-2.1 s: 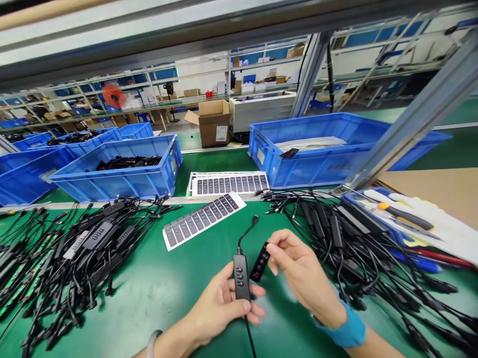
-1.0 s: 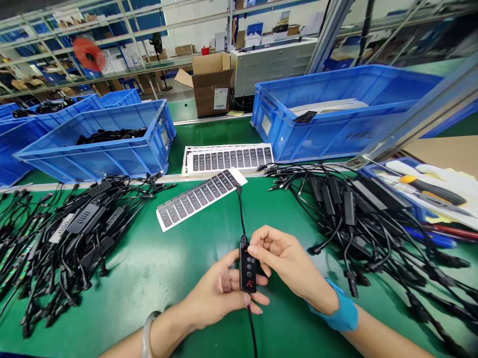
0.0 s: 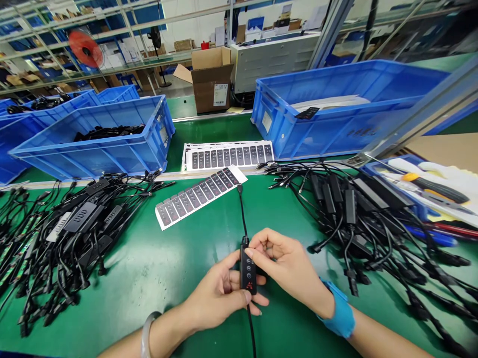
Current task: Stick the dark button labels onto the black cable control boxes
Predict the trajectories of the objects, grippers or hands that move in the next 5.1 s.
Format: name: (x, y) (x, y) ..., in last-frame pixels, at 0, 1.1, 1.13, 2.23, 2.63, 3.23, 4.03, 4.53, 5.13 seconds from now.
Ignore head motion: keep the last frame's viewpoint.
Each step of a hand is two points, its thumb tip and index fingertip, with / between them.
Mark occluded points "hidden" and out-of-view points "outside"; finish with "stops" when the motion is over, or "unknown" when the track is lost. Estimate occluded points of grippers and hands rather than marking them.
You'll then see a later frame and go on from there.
black cable control box: (247, 270) (241, 267) (240, 267) (467, 175) hidden hidden (383, 199) stops
dark button label: (249, 271) (241, 265) (240, 265) (473, 177) hidden hidden (385, 198) stops
white sheet of dark labels: (200, 197) (200, 197) (200, 197) (202, 202) (206, 203) (207, 205) (208, 198) stops
black cable control box: hidden hidden hidden hidden hidden hidden (108, 183) (244, 255) (247, 259)
dark button label: hidden hidden hidden hidden hidden (262, 163) (265, 207) (260, 251) (251, 262)
left hand: (261, 296)/(258, 253) (252, 269)/(257, 276) (253, 269)/(258, 274) (202, 232)/(200, 212) (201, 234)/(201, 214) (183, 226)/(178, 203) (112, 193)/(128, 178) (259, 288)/(248, 245) (261, 288)/(251, 251)
right hand: (247, 249)/(252, 253) (244, 259)/(232, 229) (243, 258)/(232, 230) outside/(417, 106) (298, 173)/(287, 168) (274, 163)/(274, 164) (287, 206)/(284, 201) (261, 230)/(264, 230) (247, 243)/(253, 241)

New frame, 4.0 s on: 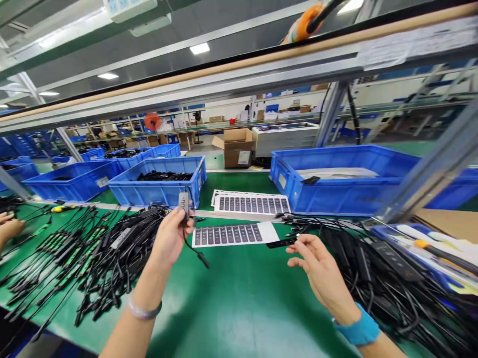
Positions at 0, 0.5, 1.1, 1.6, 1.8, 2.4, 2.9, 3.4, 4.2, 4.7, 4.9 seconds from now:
black cable control box: (184, 206) (265, 280) (268, 284) (268, 286) (268, 286) (269, 285) (264, 285) (351, 226) hidden hidden hidden
dark button label: (282, 243) (278, 275) (271, 285) (270, 287) (270, 287) (269, 285) (264, 284) (351, 227) hidden hidden hidden
dark button label: hidden hidden hidden hidden hidden hidden hidden hidden (261, 234) (272, 242) (266, 247)
left hand: (188, 212)/(191, 206) (277, 305)/(269, 276) (279, 304)/(272, 281) (277, 301)/(272, 282) (278, 302)/(272, 282) (286, 313)/(277, 288) (269, 282)/(274, 297) (245, 280)/(244, 259) (224, 269)/(221, 248) (147, 215)/(146, 208) (151, 214)/(148, 212)
right hand: (296, 241)/(297, 242) (278, 257)/(282, 261) (267, 267)/(273, 271) (267, 269)/(271, 272) (267, 271)/(270, 273) (259, 302)/(259, 257) (264, 276)/(256, 261) (349, 207)/(339, 192) (259, 220)/(263, 224) (280, 238)/(282, 238) (276, 244)/(276, 244)

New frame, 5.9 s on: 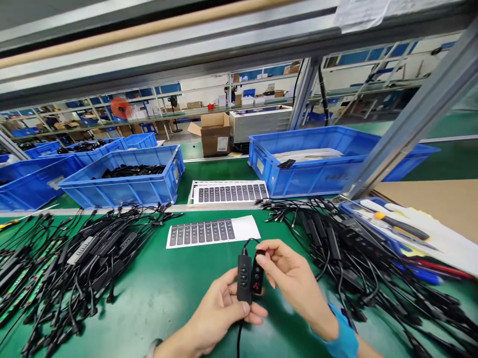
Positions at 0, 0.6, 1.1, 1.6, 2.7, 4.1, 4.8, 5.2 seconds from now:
black cable control box: (244, 278) (248, 286) (248, 287) (247, 286) (247, 288) (361, 253) stops
dark button label: (258, 272) (249, 285) (249, 287) (249, 287) (248, 288) (362, 252) stops
left hand: (260, 308)/(257, 274) (261, 310)/(258, 278) (260, 309)/(258, 277) (258, 305)/(258, 277) (257, 297)/(260, 292) (202, 267)/(201, 245) (112, 244)/(109, 249) (159, 214)/(154, 206)
right hand: (258, 253)/(256, 252) (244, 266)/(243, 265) (244, 268)/(243, 267) (245, 270)/(242, 267) (246, 262)/(239, 260) (229, 222)/(226, 221) (256, 235)/(257, 234) (263, 239)/(265, 235)

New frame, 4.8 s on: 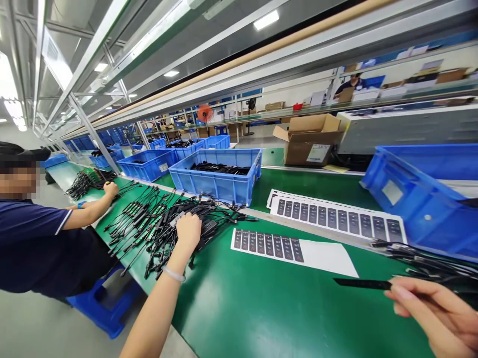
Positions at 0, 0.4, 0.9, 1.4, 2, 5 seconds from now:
black cable control box: hidden (241, 206) (331, 315) (339, 335) (340, 337) outside
dark button label: (363, 284) (379, 290) (358, 324) (348, 340) (347, 339) outside
left hand: (199, 220)/(196, 222) (255, 210)/(246, 201) outside/(355, 305) outside/(368, 323) outside/(366, 323) (280, 280)/(282, 259)
right hand: (389, 284)/(387, 283) (417, 297)/(415, 294) (378, 302)/(371, 302) (361, 309)/(355, 309) (359, 311)/(354, 309) unknown

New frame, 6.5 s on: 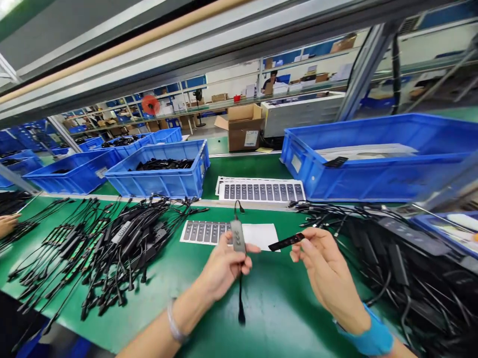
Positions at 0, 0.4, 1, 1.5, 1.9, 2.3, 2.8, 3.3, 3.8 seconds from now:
black cable control box: (238, 240) (266, 274) stops
dark button label: (287, 242) (270, 276) stops
left hand: (248, 253)/(237, 236) (280, 302)/(274, 274) (280, 299)/(277, 274) (279, 298)/(276, 274) (280, 296)/(277, 275) (278, 296)/(276, 273) (277, 300)/(277, 275) (277, 299)/(277, 275) (278, 296)/(277, 276)
right hand: (300, 239)/(300, 235) (268, 256)/(268, 259) (268, 257)/(268, 261) (268, 259)/(268, 261) (269, 257)/(270, 260) (269, 257)/(271, 259) (268, 259)/(270, 260) (269, 260)/(270, 261) (268, 263)/(267, 262)

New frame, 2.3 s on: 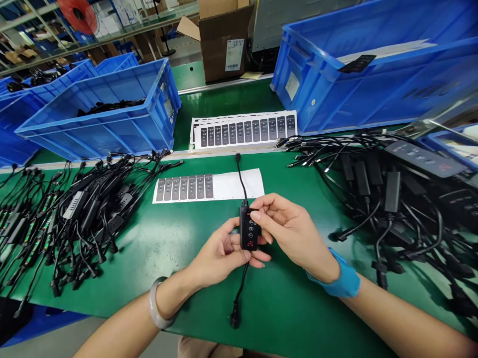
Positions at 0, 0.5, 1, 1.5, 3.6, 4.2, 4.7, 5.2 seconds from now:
black cable control box: hidden hidden hidden hidden hidden hidden (80, 151) (215, 198)
dark button label: hidden hidden hidden hidden (205, 191) (228, 195) (255, 201) (263, 198)
left hand: (259, 251)/(258, 224) (259, 254)/(259, 226) (259, 254)/(259, 226) (260, 251)/(259, 226) (189, 217)/(190, 198) (107, 210)/(97, 209) (66, 162)/(90, 159) (213, 203)/(231, 199)
right hand: (251, 212)/(252, 212) (250, 213)/(251, 213) (250, 214)/(251, 214) (249, 217)/(248, 215) (208, 177)/(208, 176) unknown

